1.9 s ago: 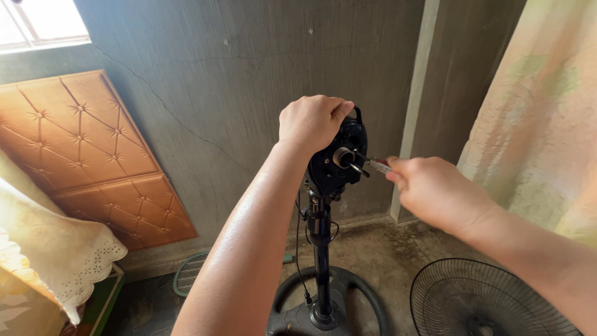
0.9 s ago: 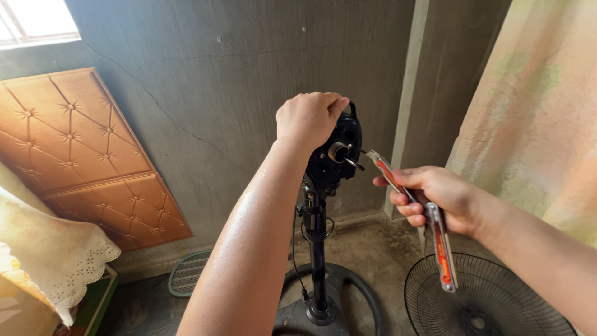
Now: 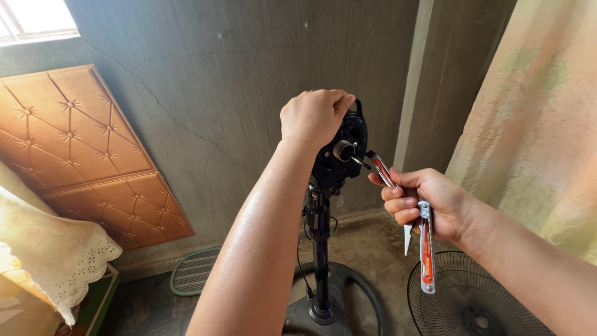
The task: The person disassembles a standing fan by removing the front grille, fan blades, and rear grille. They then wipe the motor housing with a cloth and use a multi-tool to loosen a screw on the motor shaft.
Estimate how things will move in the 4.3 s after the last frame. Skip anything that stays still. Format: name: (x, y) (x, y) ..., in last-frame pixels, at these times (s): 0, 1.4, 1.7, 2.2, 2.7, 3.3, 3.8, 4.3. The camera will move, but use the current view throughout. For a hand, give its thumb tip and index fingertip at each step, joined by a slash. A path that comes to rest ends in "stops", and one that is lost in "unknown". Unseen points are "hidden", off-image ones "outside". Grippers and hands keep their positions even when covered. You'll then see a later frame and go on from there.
red and silver multi-tool: (418, 207) (381, 168) (384, 168) (483, 175) (394, 154) (413, 178) (420, 168) (430, 166)
left hand: (353, 96)/(346, 102) (348, 95)/(342, 103) (322, 104)/(311, 91) (394, 151)/(407, 155) (389, 154)/(401, 155) (377, 168)/(399, 164) (398, 157)/(400, 159) (395, 156)/(405, 147)
right hand: (392, 171)/(376, 180) (394, 185)/(390, 155) (399, 179)/(402, 175) (403, 165)/(407, 153) (411, 164)/(424, 130) (423, 193)/(441, 188) (431, 190)/(438, 150) (482, 148)/(429, 178)

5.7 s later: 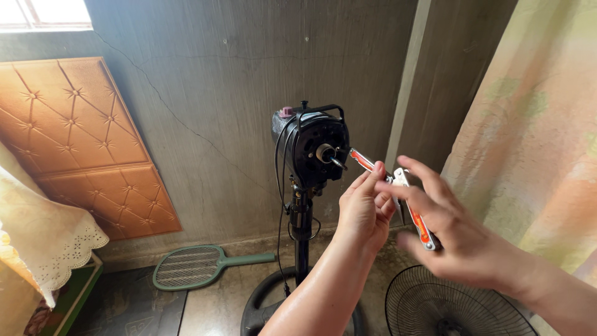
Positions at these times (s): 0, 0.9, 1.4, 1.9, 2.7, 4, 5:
red and silver multi-tool: (398, 180) (406, 181) (394, 180) (393, 188) (393, 209) (324, 265) (326, 256)
left hand: (377, 166)/(382, 168) (370, 167)/(375, 176) (365, 167)/(373, 164) (367, 179)/(371, 166) (359, 180)/(368, 180) (343, 200)/(347, 204) (341, 191)/(344, 195)
right hand: (406, 241)/(389, 189) (418, 196)/(431, 175) (424, 210)/(400, 186) (417, 195)/(413, 200) (402, 223)/(400, 207) (341, 142)/(341, 158) (340, 147)/(339, 152)

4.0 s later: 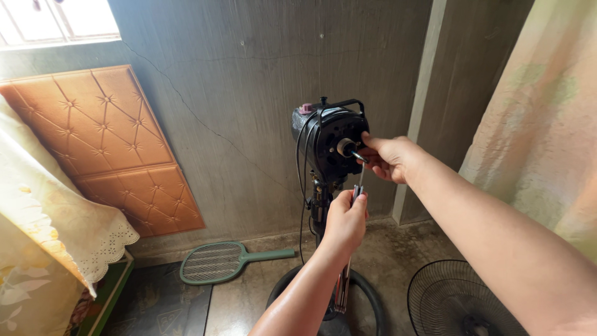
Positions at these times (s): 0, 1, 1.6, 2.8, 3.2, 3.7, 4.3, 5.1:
red and silver multi-tool: (347, 257) (348, 249) (347, 245) stops
left hand: (365, 193)/(368, 197) (362, 184)/(364, 188) (360, 182)/(362, 186) stops
right hand: (361, 136)/(361, 152) (359, 141)/(358, 145) (357, 140)/(355, 148) (360, 140)/(359, 146) (356, 141)/(357, 148) (359, 148)/(363, 143) (365, 145)/(363, 143) (360, 139)/(362, 146)

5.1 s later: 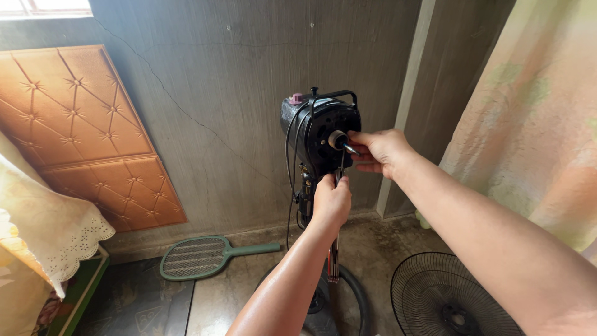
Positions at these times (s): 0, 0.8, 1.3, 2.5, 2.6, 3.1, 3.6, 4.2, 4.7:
red and silver multi-tool: (334, 240) (339, 237) (340, 236) (339, 263) (336, 283) outside outside outside (377, 316)
small metal screw: hidden hidden hidden (358, 178) (354, 199) hidden hidden hidden hidden
left hand: (345, 176)/(347, 181) (353, 173)/(353, 180) (351, 173)/(353, 175) (353, 197)/(352, 197) (350, 213)/(349, 213) (348, 319)/(348, 319) outside outside (367, 271)/(364, 274)
right hand: (350, 133)/(351, 140) (356, 140)/(357, 132) (356, 134)/(358, 133) (362, 181)/(359, 181) (357, 200)/(353, 200) (370, 312)/(369, 311) outside outside (376, 299)/(372, 299)

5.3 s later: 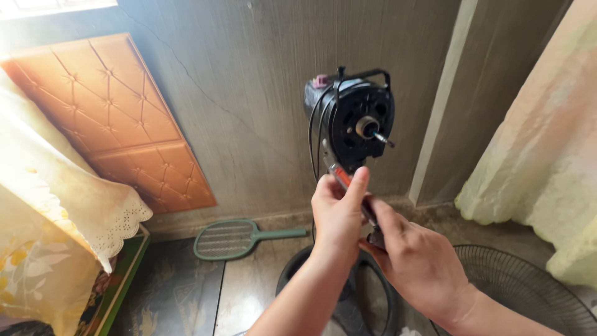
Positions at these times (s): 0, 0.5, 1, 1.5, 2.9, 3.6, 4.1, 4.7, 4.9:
red and silver multi-tool: (368, 211) (412, 189) (419, 189) (420, 195) (418, 194) (389, 175) (373, 146) (411, 165) (413, 169)
left hand: (362, 171)/(354, 181) (347, 84)/(333, 63) (346, 76)/(351, 68) (348, 77)/(353, 70) (347, 77)/(352, 71) (343, 76)/(352, 72) (334, 86)/(326, 78) (374, 135)/(394, 147) (371, 141)/(387, 155)
right hand: (367, 246)/(371, 195) (403, 186)/(397, 183) (412, 182)/(403, 181) (413, 187)/(403, 189) (409, 184)/(400, 188) (390, 194)/(396, 158) (432, 169)/(380, 134) (416, 191)/(450, 150) (428, 174)/(431, 178)

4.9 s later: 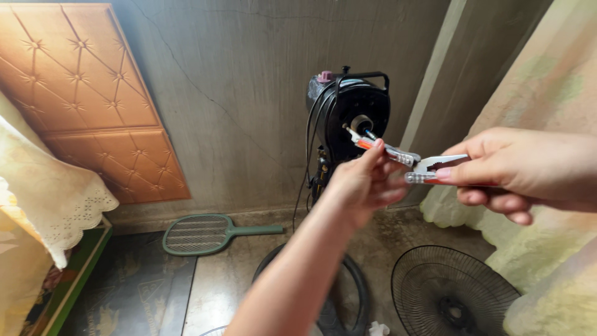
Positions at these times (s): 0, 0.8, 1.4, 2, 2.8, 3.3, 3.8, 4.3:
red and silver multi-tool: (415, 169) (405, 157) (423, 191) (426, 196) (434, 173) (433, 174) (438, 176) (441, 177)
left hand: (376, 140)/(389, 155) (385, 74)/(372, 77) (389, 174)/(364, 148) (345, 130)/(361, 149) (354, 130)/(357, 145) (364, 78)/(360, 63) (367, 81)/(361, 75) (368, 82)/(363, 81)
right hand: (433, 174)/(431, 178) (419, 163)/(418, 163) (452, 209)/(443, 203) (454, 228)/(442, 206) (434, 180)/(437, 172) (434, 181)/(436, 172) (439, 184)/(442, 174) (438, 183)/(443, 176)

